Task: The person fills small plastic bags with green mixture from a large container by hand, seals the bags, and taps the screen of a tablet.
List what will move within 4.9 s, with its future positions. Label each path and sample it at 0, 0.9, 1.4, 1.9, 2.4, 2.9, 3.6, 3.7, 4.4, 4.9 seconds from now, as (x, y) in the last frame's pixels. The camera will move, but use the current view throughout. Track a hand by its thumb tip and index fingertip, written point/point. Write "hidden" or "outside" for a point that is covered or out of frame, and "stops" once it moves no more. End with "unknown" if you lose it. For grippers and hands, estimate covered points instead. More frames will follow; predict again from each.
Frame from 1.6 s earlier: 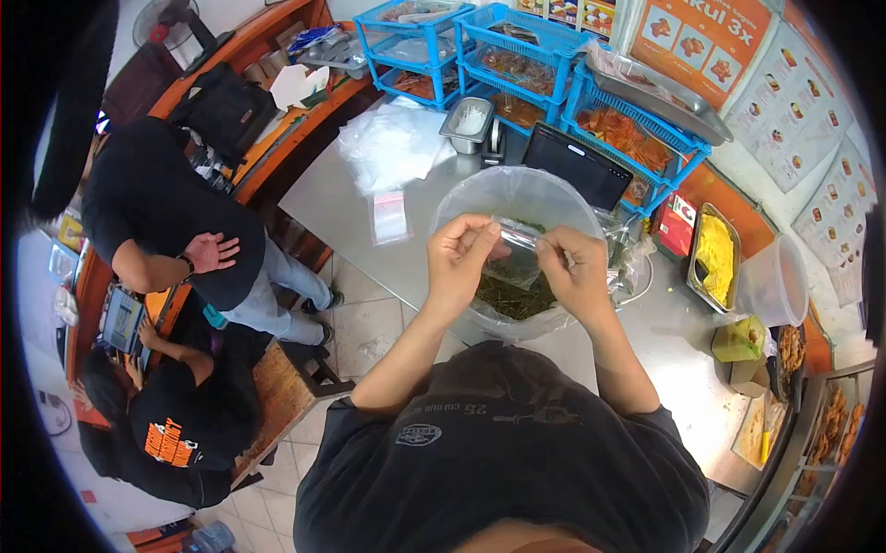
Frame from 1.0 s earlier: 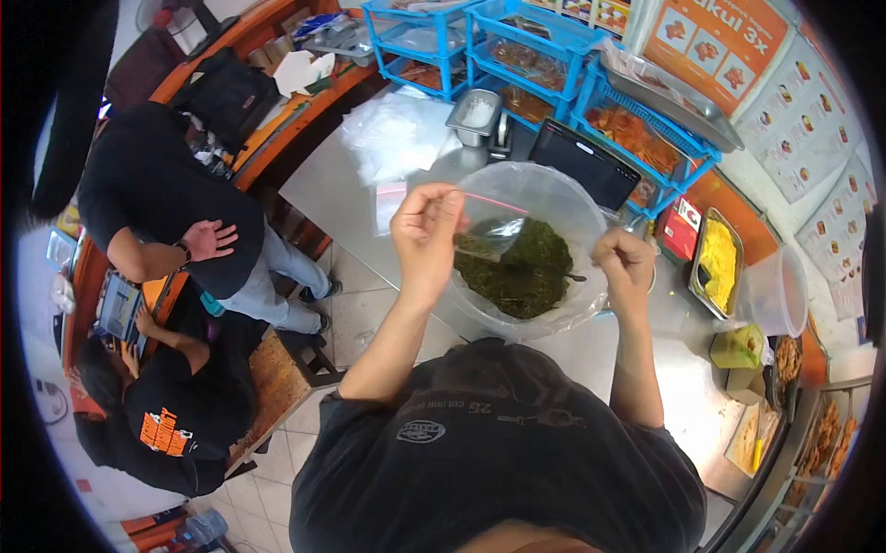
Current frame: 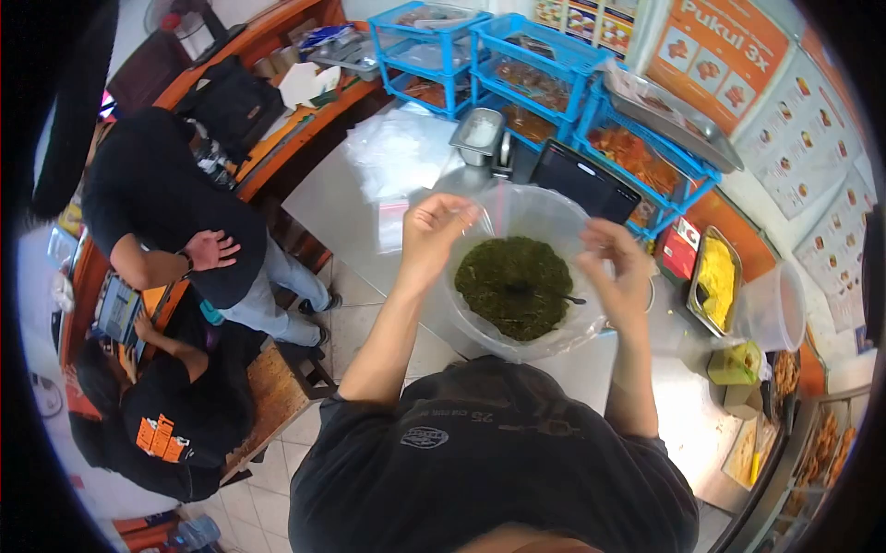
small clear zip bag: (486, 212) (533, 272) (526, 266) (525, 271) (487, 244) (471, 238) (475, 238) (474, 238) (462, 237) (479, 243)
black spoon: (550, 294) (550, 294) (550, 294) (550, 294) (550, 294) (540, 271) (532, 253) (536, 256) (524, 286) (526, 274)
left hand: (475, 216)/(470, 206) (526, 284)/(520, 290) (510, 281)/(493, 287) (533, 290)/(519, 249) (512, 256)/(484, 223) (490, 249)/(476, 216) (499, 248)/(480, 220) (499, 248)/(478, 220) (486, 246)/(466, 211) (508, 256)/(481, 216)
right hand: (582, 247)/(588, 237) (530, 291)/(533, 294) (554, 270)/(561, 281) (550, 268)/(559, 265) (558, 231)/(560, 225) (544, 284)/(543, 280) (525, 272)/(531, 271) (532, 278)/(531, 275) (551, 277)/(532, 281) (547, 269)/(546, 267)

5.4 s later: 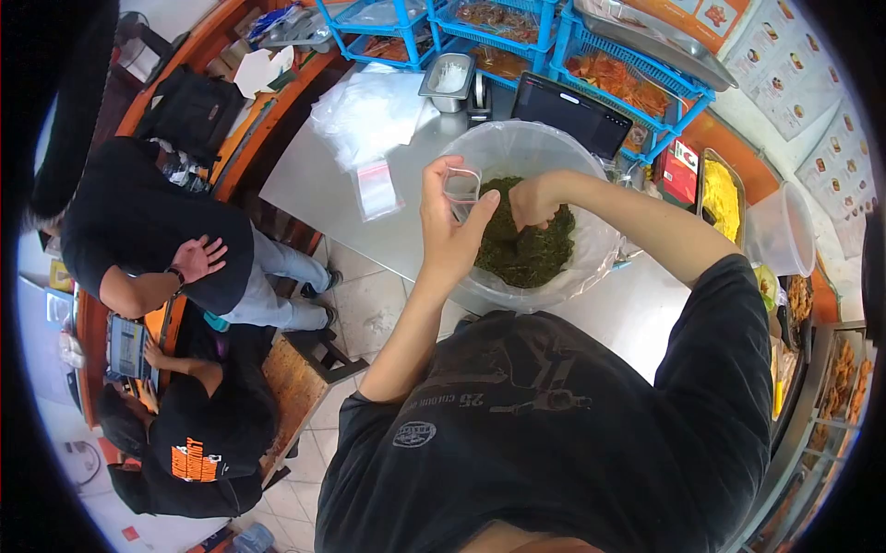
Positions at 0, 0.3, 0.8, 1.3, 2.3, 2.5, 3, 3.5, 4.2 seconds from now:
small clear zip bag: (461, 188) (457, 188) (483, 189) (499, 197) (502, 200) (509, 204) (521, 226) (529, 224) (465, 207)
black spoon: (518, 235) (527, 227) (565, 167) (537, 189) hidden hidden hidden hidden hidden
left hand: (494, 194)/(460, 160) (492, 194)/(456, 160) (502, 203)/(489, 168) (523, 206)/(513, 174) (518, 219)/(480, 150) (519, 230)/(491, 154) (508, 210)/(518, 194) (501, 200)/(505, 194) (440, 179)/(449, 182)
right hand: (525, 226)/(540, 231) (540, 217)/(525, 225) (602, 163)/(589, 164) (588, 203)/(569, 187) (530, 210)/(524, 206) (532, 210)/(525, 206) (543, 211)/(538, 202) (559, 212)/(555, 216) (622, 205)/(623, 203)

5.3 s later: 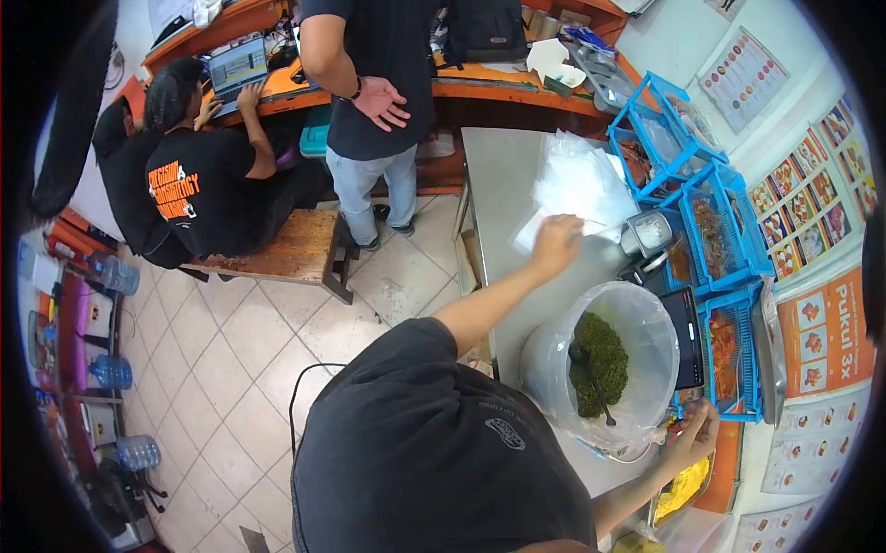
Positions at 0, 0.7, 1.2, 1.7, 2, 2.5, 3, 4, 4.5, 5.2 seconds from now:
small clear zip bag: (587, 231) (643, 380) (624, 406) (620, 397) (618, 398) (628, 397) (639, 390) (628, 315) stops
left hand: (579, 236)/(581, 225) (653, 361)/(639, 359) (636, 397)/(619, 385) (619, 388)/(608, 382) (611, 398)/(604, 390) (615, 417)/(650, 381) (640, 395)/(653, 358) (638, 342)/(640, 304) (637, 338)/(641, 299) (636, 337)/(645, 305)
right hand: (707, 408)/(704, 400) (647, 392)/(642, 390) (624, 396)/(620, 401) (623, 393)/(618, 399) (626, 401)/(622, 415) (627, 400)/(624, 415) (627, 393)/(631, 393) (641, 375)/(646, 369) (612, 378)/(613, 372) (603, 365)/(600, 361)

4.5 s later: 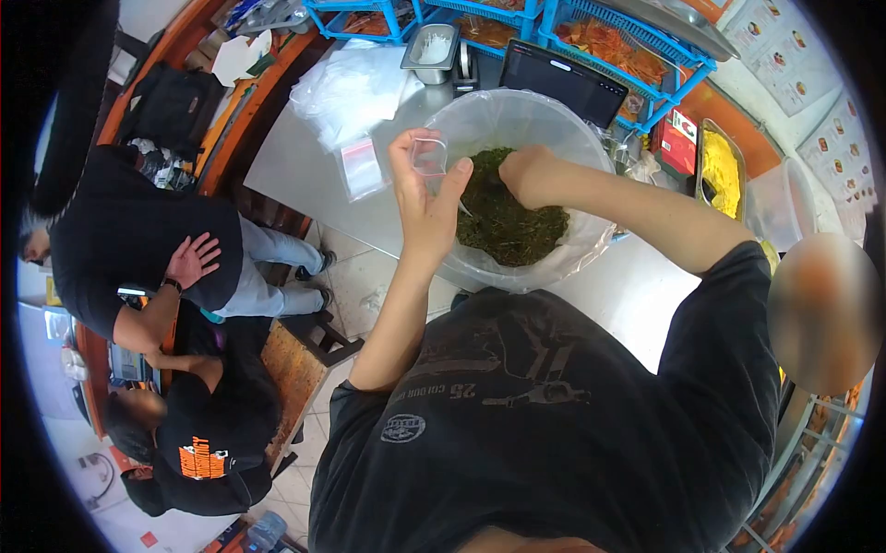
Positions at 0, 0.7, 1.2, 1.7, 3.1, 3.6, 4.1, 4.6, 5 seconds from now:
small clear zip bag: (429, 159) (435, 160) (436, 160) (437, 160) (487, 174) (474, 163) (490, 169) (503, 177) (504, 183)
black spoon: hidden hidden (503, 202) (508, 215) (526, 153) (552, 187) hidden hidden hidden
left hand: (468, 165)/(427, 132) (467, 164)/(436, 132) (476, 165)/(437, 133) (475, 165)/(435, 133) (516, 185)/(507, 148) (500, 175)/(469, 133) (514, 186)/(472, 136) (501, 169)/(464, 112) (482, 154)/(483, 145)
right hand: (529, 193)/(525, 187) (511, 191)/(507, 190) (520, 194)/(523, 191) (525, 207)/(523, 211) (578, 163)/(575, 158) (566, 191)/(570, 186) (515, 187)/(509, 178) (543, 172)/(537, 168) (536, 169)/(536, 170)

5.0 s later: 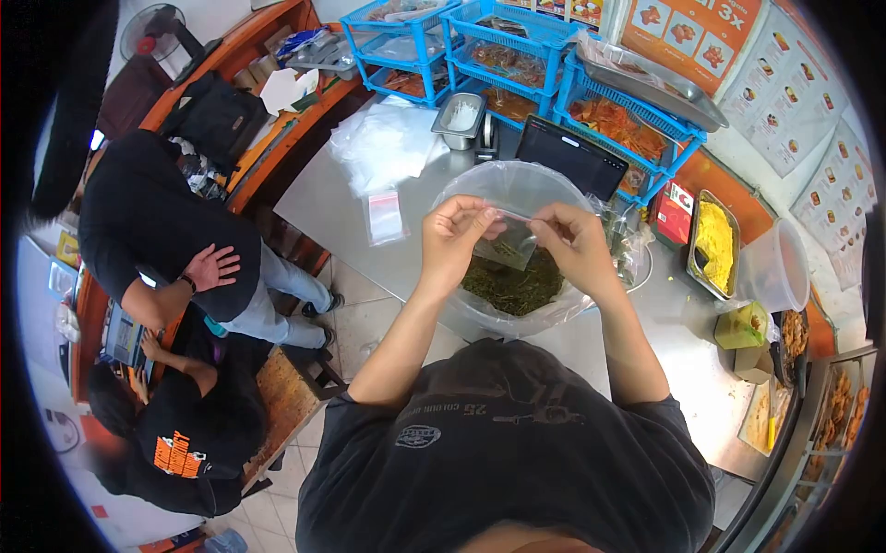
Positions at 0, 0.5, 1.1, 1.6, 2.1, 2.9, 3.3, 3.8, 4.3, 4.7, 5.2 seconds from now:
small clear zip bag: (507, 238) (516, 247) (673, 191) hidden hidden hidden hidden hidden hidden hidden hidden
bunch of filled zip bags: hidden hidden (636, 252) (599, 246) (652, 229) hidden hidden hidden hidden hidden hidden
bunch of filled zip bags: hidden hidden hidden hidden hidden (634, 212) (599, 223) (619, 227) (609, 233) (728, 222) (782, 239)
left hand: (491, 213)/(493, 206) (506, 227)/(507, 223) (485, 219)/(483, 188) (491, 223)/(483, 200) (494, 225)/(487, 206) (500, 229)/(492, 212) (503, 228)/(494, 215) (504, 227)/(494, 215) (501, 229)/(492, 214) (503, 233)/(497, 220) (507, 231)/(500, 217)
right hand: (533, 228)/(534, 230) (530, 246)/(535, 244) (675, 196)/(678, 186) (587, 263)/(599, 223) (658, 238)/(669, 220) (757, 215)/(759, 213) (566, 227)/(569, 209) (595, 232)/(612, 213) (590, 236)/(597, 217) (716, 225)/(722, 216) (774, 226)/(780, 225)

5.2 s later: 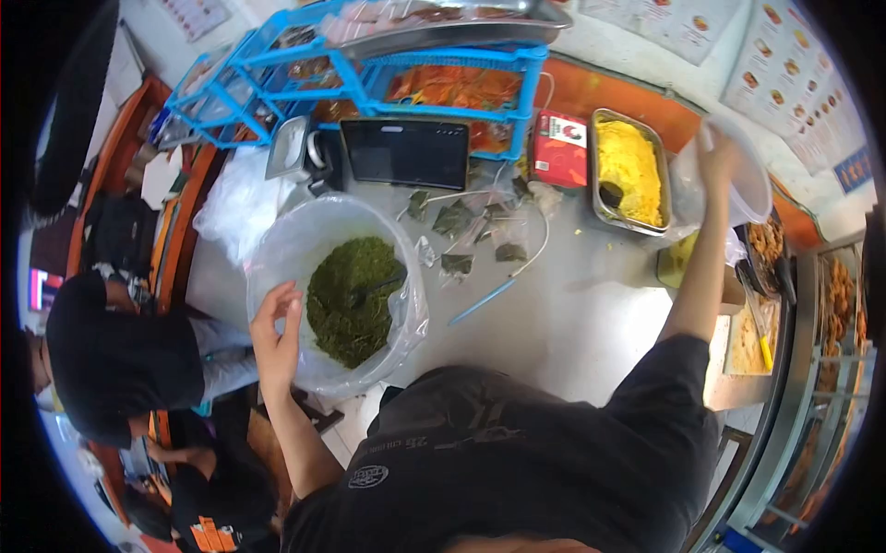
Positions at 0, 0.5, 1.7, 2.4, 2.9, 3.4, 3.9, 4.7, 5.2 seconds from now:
bunch of filled zip bags: (485, 241) (486, 217) (800, 140) hidden hidden hidden hidden hidden hidden
bunch of filled zip bags: hidden hidden (505, 207) (511, 198) (513, 215) (497, 230) (446, 242) (475, 188) (477, 189)
right hand: (700, 131)/(709, 126) (482, 242)/(482, 212) (789, 133)/(804, 139) (511, 212)/(513, 201) (517, 228)/(520, 224) (510, 242)/(513, 238) (457, 242)/(454, 223) (481, 200)/(485, 186) (479, 196)/(486, 178)

